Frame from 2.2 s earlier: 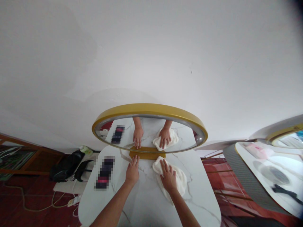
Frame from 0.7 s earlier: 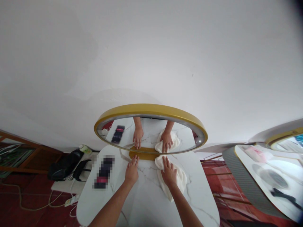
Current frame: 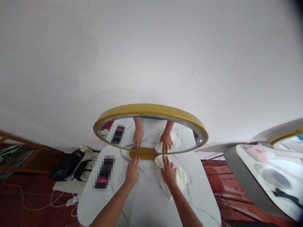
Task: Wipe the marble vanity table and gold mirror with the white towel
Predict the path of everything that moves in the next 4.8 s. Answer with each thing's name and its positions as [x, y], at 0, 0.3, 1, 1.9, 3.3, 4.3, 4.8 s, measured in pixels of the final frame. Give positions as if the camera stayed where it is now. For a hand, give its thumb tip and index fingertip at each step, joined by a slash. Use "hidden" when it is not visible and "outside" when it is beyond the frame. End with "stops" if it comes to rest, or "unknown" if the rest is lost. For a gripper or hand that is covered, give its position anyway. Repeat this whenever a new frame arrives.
white towel: [171, 176] [166, 178] [162, 176] [155, 174] [160, 176] [155, 175] [169, 179]
right hand: [165, 168]/[164, 156] [159, 173]/[157, 159] [156, 173]/[153, 159] [149, 172]/[145, 158] [154, 173]/[151, 158] [148, 172]/[145, 157] [162, 173]/[161, 159]

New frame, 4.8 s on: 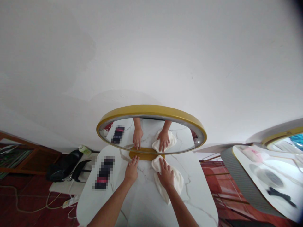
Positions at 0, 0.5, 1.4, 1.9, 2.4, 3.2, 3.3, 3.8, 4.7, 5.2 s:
white towel: [168, 179] [171, 182] [174, 183] [174, 181] [173, 175] [174, 175] [173, 175] [174, 179] [154, 174] [151, 174]
left hand: [133, 170]/[138, 157] [137, 171]/[139, 157] [152, 170]/[158, 159] [152, 170]/[158, 159] [152, 171]/[158, 160] [152, 171]/[158, 160] [152, 171]/[158, 160] [151, 172]/[158, 160] [129, 171]/[132, 157] [128, 171]/[132, 157]
right hand: [162, 173]/[161, 159] [164, 177]/[163, 162] [167, 176]/[166, 162] [167, 173]/[167, 160] [167, 166]/[168, 154] [167, 168]/[166, 154] [167, 166]/[166, 153] [167, 172]/[166, 158] [147, 171]/[145, 157] [145, 171]/[142, 157]

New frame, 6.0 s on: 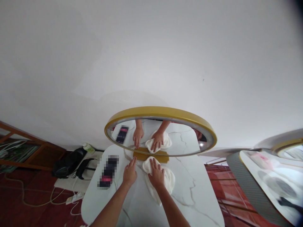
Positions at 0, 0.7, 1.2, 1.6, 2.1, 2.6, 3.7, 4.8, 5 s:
white towel: [160, 178] [170, 180] [162, 179] [156, 177] [172, 182] [155, 177] [177, 179] [177, 177] [178, 176]
left hand: [132, 172]/[136, 158] [132, 172]/[137, 158] [133, 171]/[137, 158] [133, 171]/[137, 158] [132, 171]/[137, 158] [132, 170]/[137, 158] [149, 174]/[155, 160] stops
right hand: [153, 174]/[151, 159] [164, 175]/[163, 159] [155, 175]/[154, 159] [150, 174]/[147, 159] [165, 175]/[164, 160] [148, 173]/[147, 158] [170, 173]/[168, 158] [170, 171]/[169, 156] [170, 168]/[169, 155]

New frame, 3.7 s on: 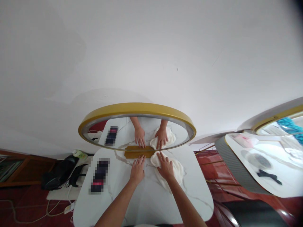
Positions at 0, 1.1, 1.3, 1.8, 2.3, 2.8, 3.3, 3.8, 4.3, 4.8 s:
white towel: [168, 171] [168, 169] [169, 169] [168, 176] [167, 168] [165, 175] [151, 175] [132, 175] [131, 172] [130, 173]
left hand: [140, 171]/[146, 157] [140, 172]/[145, 156] [140, 172]/[145, 156] [139, 172]/[145, 156] [140, 172]/[145, 156] [141, 171]/[145, 156] [136, 170]/[140, 159] [132, 167]/[133, 158] [129, 162]/[133, 153] [128, 164]/[133, 153]
right hand: [161, 167]/[158, 153] [161, 164]/[159, 151] [161, 162]/[159, 149] [161, 172]/[159, 157] [160, 163]/[158, 150] [158, 170]/[157, 155] [143, 169]/[146, 155] [139, 173]/[138, 158] [150, 172]/[147, 157] [151, 173]/[148, 157]

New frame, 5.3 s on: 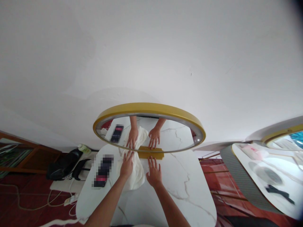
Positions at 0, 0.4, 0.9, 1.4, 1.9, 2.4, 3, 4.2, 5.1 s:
white towel: [132, 171] [132, 172] [134, 173] [134, 172] [136, 177] [141, 176] [130, 170] [136, 176] [132, 173]
left hand: [130, 162]/[135, 151] [132, 163]/[137, 154] [137, 163]/[138, 154] [136, 161]/[137, 152] [139, 168]/[140, 158] [145, 168]/[147, 158] [132, 159]/[132, 151] [137, 167]/[139, 157] [134, 163]/[136, 153]

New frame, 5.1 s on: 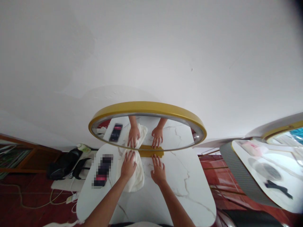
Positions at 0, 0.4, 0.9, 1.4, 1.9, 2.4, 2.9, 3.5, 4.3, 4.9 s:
white towel: [132, 172] [131, 175] [130, 170] [138, 175] [142, 176] [130, 175] [142, 175] [140, 175] [129, 169] [130, 175]
left hand: [134, 162]/[136, 152] [133, 165]/[135, 155] [133, 159]/[135, 149] [140, 167]/[141, 156] [143, 169]/[146, 157] [132, 166]/[133, 155] [143, 168]/[145, 155] [141, 169]/[143, 156] [132, 158]/[134, 147] [133, 167]/[136, 155]

